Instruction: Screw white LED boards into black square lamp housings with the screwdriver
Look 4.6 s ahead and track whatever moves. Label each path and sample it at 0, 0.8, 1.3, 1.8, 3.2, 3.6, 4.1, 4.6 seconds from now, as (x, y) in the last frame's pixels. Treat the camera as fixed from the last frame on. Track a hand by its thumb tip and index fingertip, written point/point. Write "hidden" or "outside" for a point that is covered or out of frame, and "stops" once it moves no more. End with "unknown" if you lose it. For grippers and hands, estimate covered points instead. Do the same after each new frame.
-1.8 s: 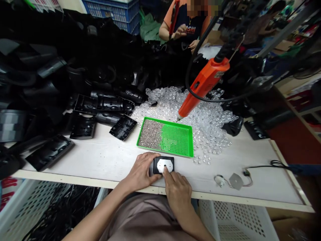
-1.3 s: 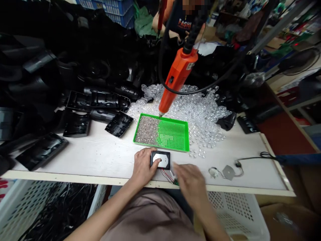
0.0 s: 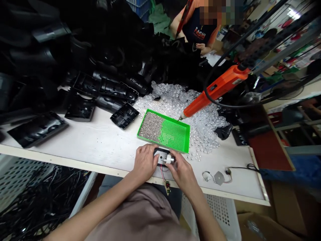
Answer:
orange electric screwdriver: (216, 92) (216, 92) (216, 92) hidden (208, 124) (234, 140) (234, 148) (218, 146)
left hand: (157, 154)/(158, 148) (156, 154)/(159, 148) (152, 155)/(158, 145) (164, 160)/(165, 151) (163, 157)/(163, 151) (165, 162)/(165, 149) (166, 165)/(168, 163) (163, 160)/(161, 148)
right hand: (170, 162)/(168, 151) (163, 160)/(162, 155) (162, 161)/(163, 152) unknown

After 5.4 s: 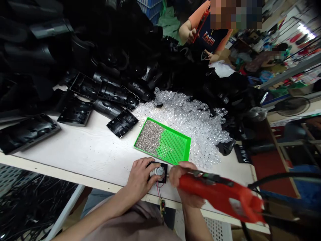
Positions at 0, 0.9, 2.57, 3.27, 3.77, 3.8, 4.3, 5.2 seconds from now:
orange electric screwdriver: (221, 194) (209, 143) hidden (213, 144) (228, 180) (224, 180) (202, 179) (212, 146)
left hand: (158, 174)/(159, 166) (159, 173)/(159, 165) (157, 175)/(157, 162) (161, 175)/(156, 160) (161, 175)/(158, 161) (161, 175)/(158, 161) (158, 175)/(158, 161) (160, 175)/(160, 163)
right hand: (212, 190)/(189, 161) (198, 148)/(189, 136) unknown

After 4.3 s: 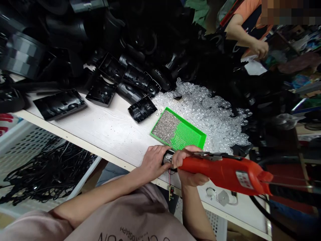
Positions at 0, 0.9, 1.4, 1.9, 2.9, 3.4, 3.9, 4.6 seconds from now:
orange electric screwdriver: (223, 171) (229, 144) (227, 143) (236, 172) (224, 164) (225, 176) (215, 171) (215, 91)
left hand: (171, 162)/(171, 149) (173, 162)/(173, 152) (173, 162)/(172, 152) (173, 163)/(173, 152) (173, 162)/(173, 152) (172, 162)/(173, 151) (172, 162)/(173, 152) (166, 168)/(167, 148)
right hand: (209, 183)/(189, 149) (226, 147)/(213, 128) (227, 148)/(219, 127) (239, 185)/(217, 146) (225, 177)/(204, 142) (218, 182)/(200, 154) (210, 184)/(187, 158) (169, 160)/(172, 154)

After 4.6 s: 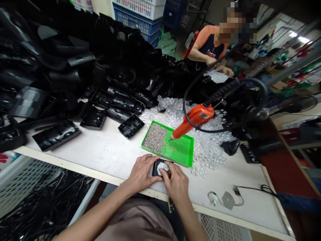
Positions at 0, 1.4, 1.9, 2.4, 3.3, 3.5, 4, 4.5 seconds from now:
white LED board with wired motor and cord: (163, 168) (191, 210) outside (103, 201) hidden hidden hidden hidden
clear plastic four-dome lens: hidden hidden hidden hidden hidden hidden (197, 167) (160, 179)
left hand: (161, 178)/(160, 158) (160, 195)/(164, 185) outside outside unknown
right hand: (162, 169)/(165, 163) (203, 207)/(195, 201) unknown

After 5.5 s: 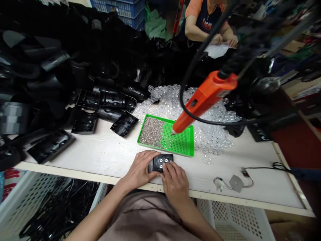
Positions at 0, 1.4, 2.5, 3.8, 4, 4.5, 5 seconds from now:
white LED board with wired motor and cord: (236, 183) (219, 165) (206, 173) (189, 175) (183, 180) (165, 163) (164, 164)
left hand: (159, 172)/(160, 155) (210, 181)/(211, 182) (214, 185)/(214, 183) (193, 179)/(193, 181) (165, 177)/(164, 165) (161, 171)/(159, 153) (160, 173)/(159, 155)
right hand: (162, 173)/(162, 165) outside (213, 172)/(210, 164) (195, 185)/(195, 187) (188, 180)/(188, 183) (168, 170)/(165, 168) (167, 172)/(164, 169)

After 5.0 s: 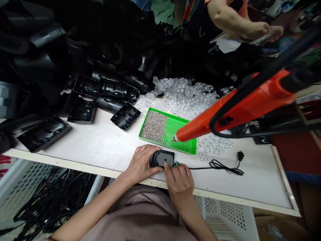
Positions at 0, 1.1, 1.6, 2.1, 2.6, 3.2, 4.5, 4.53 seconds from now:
left hand: (161, 169)/(161, 150) (161, 157)/(160, 148) (161, 157)/(160, 148) (162, 157)/(160, 148) (162, 165)/(162, 148) (163, 167)/(162, 149) (166, 161)/(169, 153) (166, 161)/(169, 153)
right hand: (169, 168)/(165, 165) (180, 178)/(180, 171) (177, 164)/(180, 153) (190, 189)/(183, 179) (168, 165)/(165, 157) (165, 162)/(158, 156) (176, 171)/(176, 158) (173, 171)/(174, 157)

